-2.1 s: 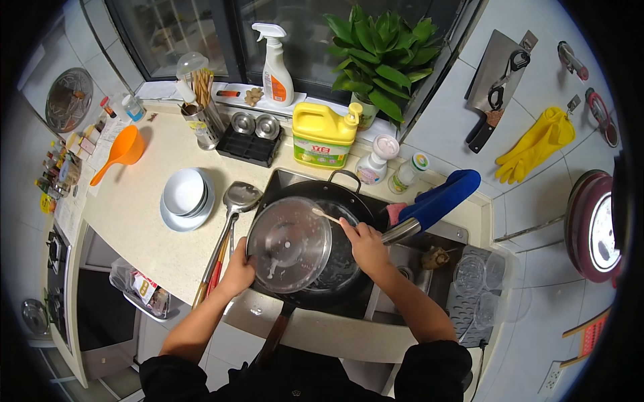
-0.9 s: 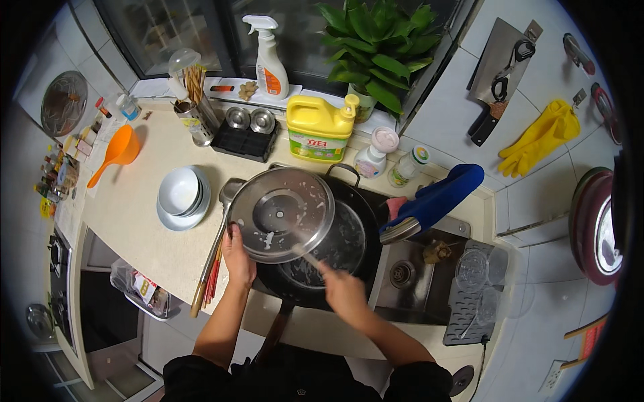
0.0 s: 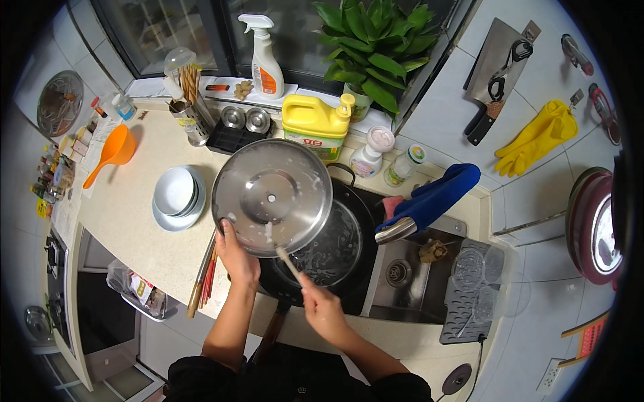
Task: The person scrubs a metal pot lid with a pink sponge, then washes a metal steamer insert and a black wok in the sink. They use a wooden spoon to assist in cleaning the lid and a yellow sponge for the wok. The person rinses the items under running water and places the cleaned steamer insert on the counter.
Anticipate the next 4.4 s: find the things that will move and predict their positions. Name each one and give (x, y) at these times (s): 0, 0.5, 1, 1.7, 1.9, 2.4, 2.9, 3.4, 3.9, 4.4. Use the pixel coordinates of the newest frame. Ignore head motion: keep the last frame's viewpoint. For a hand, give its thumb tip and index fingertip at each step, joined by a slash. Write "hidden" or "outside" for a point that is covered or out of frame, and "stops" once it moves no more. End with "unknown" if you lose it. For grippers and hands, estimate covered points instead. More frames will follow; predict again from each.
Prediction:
round stainless steel dish (lid-like): (272, 198) (300, 217) (281, 282) (277, 252) (286, 253) (296, 240) (294, 241) (278, 237) (253, 236) (257, 242)
beige toothbrush: (290, 264) (262, 256) (282, 256) (327, 264) (329, 232) (323, 206) (305, 207) (304, 233) (325, 243) (331, 255)
left hand: (224, 220)/(231, 209) (239, 218)/(266, 214) (245, 218)/(273, 236) (247, 226)/(254, 207) (254, 223)/(261, 211) (250, 214)/(258, 206) (253, 232)/(253, 214) (243, 243)/(234, 225) (227, 255)/(215, 232) (231, 261)/(220, 237)
right hand: (306, 291)/(304, 273) (273, 281)/(268, 259) (318, 269)/(304, 254) (353, 273)/(344, 265) (346, 258)/(342, 241) (340, 237)/(336, 213) (322, 235)/(314, 213) (322, 259)/(314, 239) (334, 263)/(330, 247) (346, 272)/(341, 258)

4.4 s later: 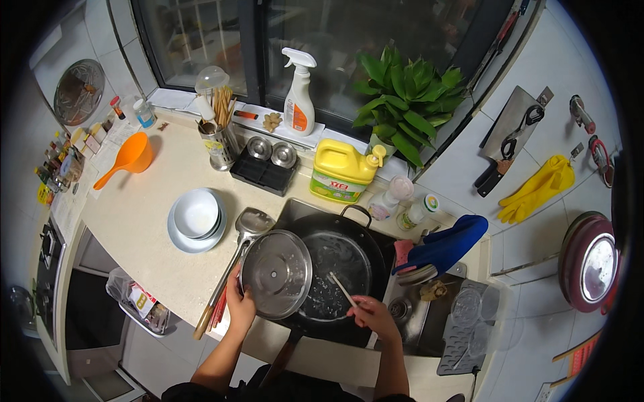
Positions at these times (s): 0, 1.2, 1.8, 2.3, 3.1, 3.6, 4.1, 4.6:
round stainless steel dish (lid-like): (276, 274) (275, 273) (137, 240) (149, 248) hidden hidden hidden (149, 258)
beige toothbrush: (344, 291) (283, 181) stops
left hand: (248, 289)/(240, 266) (242, 277)/(245, 269) (134, 266)/(128, 262) (153, 264)/(150, 262) (212, 265)/(218, 262) (319, 319)/(325, 323) outside outside
right hand: (357, 309)/(354, 296) (345, 260)/(342, 255) (356, 331)/(351, 328) (337, 343)/(333, 337) (329, 370)/(326, 368) outside outside outside

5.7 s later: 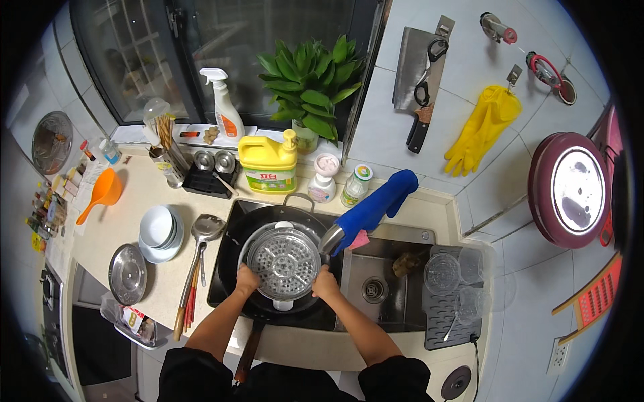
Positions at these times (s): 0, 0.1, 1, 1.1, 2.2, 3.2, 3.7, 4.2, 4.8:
perforated metal steamer insert with white handles: (284, 261) (289, 261) (282, 264) (282, 261) (282, 260) (282, 252) (283, 256) (270, 268) (260, 253)
pink sponge: (359, 239) (359, 239) (290, 255) (274, 270) (255, 277) (254, 276) (253, 273) (265, 286) (278, 300)
left hand: (254, 274)/(243, 265) (259, 272)/(248, 264) (255, 262)/(253, 263) (259, 266)/(255, 265) (248, 254)/(254, 249) (239, 251)/(256, 253) (244, 256)/(248, 249) (242, 259)/(245, 240) (233, 256)/(233, 232)
right hand: (315, 279)/(322, 275) (320, 280)/(324, 277) (294, 270)/(304, 255) (279, 284)/(286, 266) (255, 279)/(253, 269) (250, 267)/(250, 263) (248, 264)/(246, 259) (293, 250)/(292, 245) (266, 293)/(267, 289)

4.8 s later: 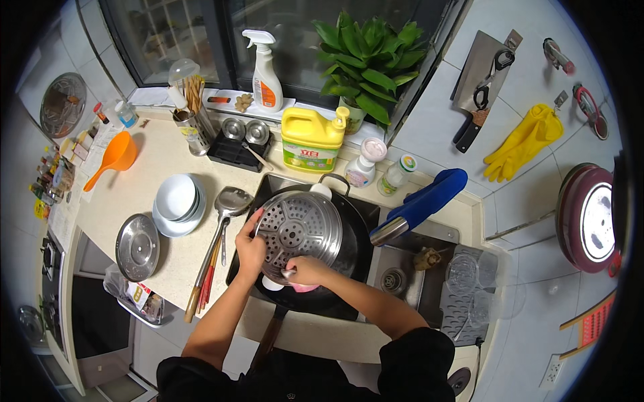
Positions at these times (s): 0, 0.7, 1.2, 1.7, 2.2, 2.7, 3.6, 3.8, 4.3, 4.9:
perforated metal steamer insert with white handles: (298, 236) (312, 232) (308, 231) (315, 241) (316, 248) (303, 235) (305, 242) (300, 233) (299, 229) (317, 239)
pink sponge: (304, 285) (281, 276) (297, 234) hidden hidden hidden (312, 223) (305, 246) (307, 240) (303, 245)
left hand: (260, 236)/(262, 210) (265, 240)/(263, 211) (273, 254)/(265, 220) (279, 267)/(271, 230) (276, 268)/(272, 232) (268, 261)/(258, 230) (268, 262)/(259, 231) (266, 261)/(256, 231) (263, 254)/(253, 224) (275, 259)/(275, 230)
right hand: (289, 277)/(289, 272) (274, 264)/(274, 252) (298, 236)/(294, 229) (288, 238)/(284, 231) (297, 232)/(294, 224) (309, 232)/(305, 222) (310, 233)/(308, 228) (303, 254)/(300, 248) (309, 248)/(300, 247) (287, 263)/(285, 258)

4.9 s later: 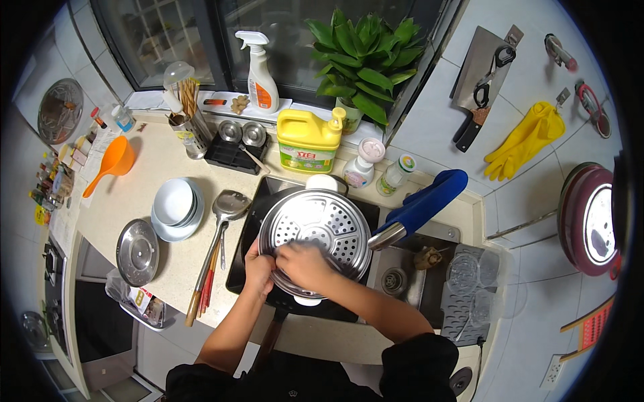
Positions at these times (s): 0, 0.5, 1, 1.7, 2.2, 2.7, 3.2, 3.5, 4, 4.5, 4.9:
perforated metal steamer insert with white handles: (315, 242) (300, 229) (313, 238) (299, 234) (306, 255) (307, 254) (313, 249) (300, 243) (291, 241) (307, 247) (301, 238)
pink sponge: (301, 249) (298, 254) (281, 229) (322, 245) (334, 243) (304, 226) (273, 254) (319, 210) (315, 211) (287, 216) (291, 228)
left hand: (273, 263)/(273, 233) (263, 260)/(260, 231) (283, 279)/(276, 245) (277, 278)/(260, 247) (264, 263)/(263, 241) (272, 284)/(283, 272) (282, 288)/(287, 272) (279, 287)/(282, 272) (274, 289)/(279, 274) (284, 294)/(286, 277) (277, 289)/(283, 272)
right hand: (286, 267)/(283, 261) (305, 259)/(295, 260) (286, 238)/(278, 232) (329, 248)/(323, 240) (340, 244)/(334, 236) (313, 247)/(309, 238) (284, 264)/(274, 255) (318, 221)/(316, 210) (316, 223)/(315, 213) (286, 229)/(283, 216) (300, 243)/(292, 233)

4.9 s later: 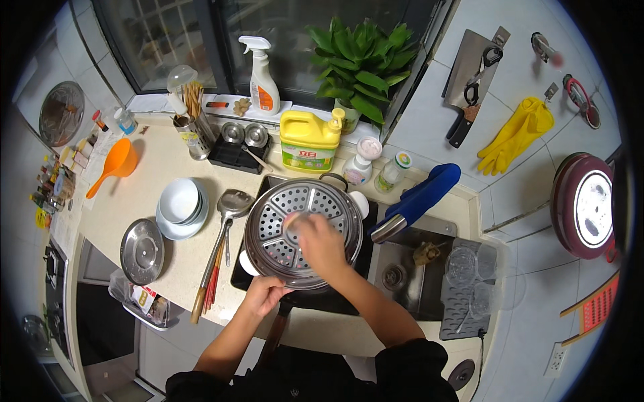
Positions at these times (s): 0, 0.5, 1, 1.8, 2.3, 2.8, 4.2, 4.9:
perforated metal steamer insert with white handles: (304, 233) (291, 229) (296, 229) (284, 226) (283, 230) (284, 231) (290, 237) (306, 250)
pink sponge: (295, 223) (296, 236) (277, 241) (305, 223) (306, 218) (295, 227) (324, 251) (326, 270)
left hand: (282, 282)/(287, 266) (270, 276)/(280, 262) (276, 279)/(286, 262) (268, 277)/(276, 259) (264, 281)/(273, 264) (263, 282)/(274, 264) (266, 265)/(256, 244) (262, 262)/(282, 269)
right hand: (303, 237)/(296, 228) (305, 250)/(297, 241) (280, 253)/(273, 245) (304, 233)/(299, 225) (309, 230)/(302, 222) (302, 226)/(299, 207) (333, 229)/(318, 224) (337, 245)/(324, 242)

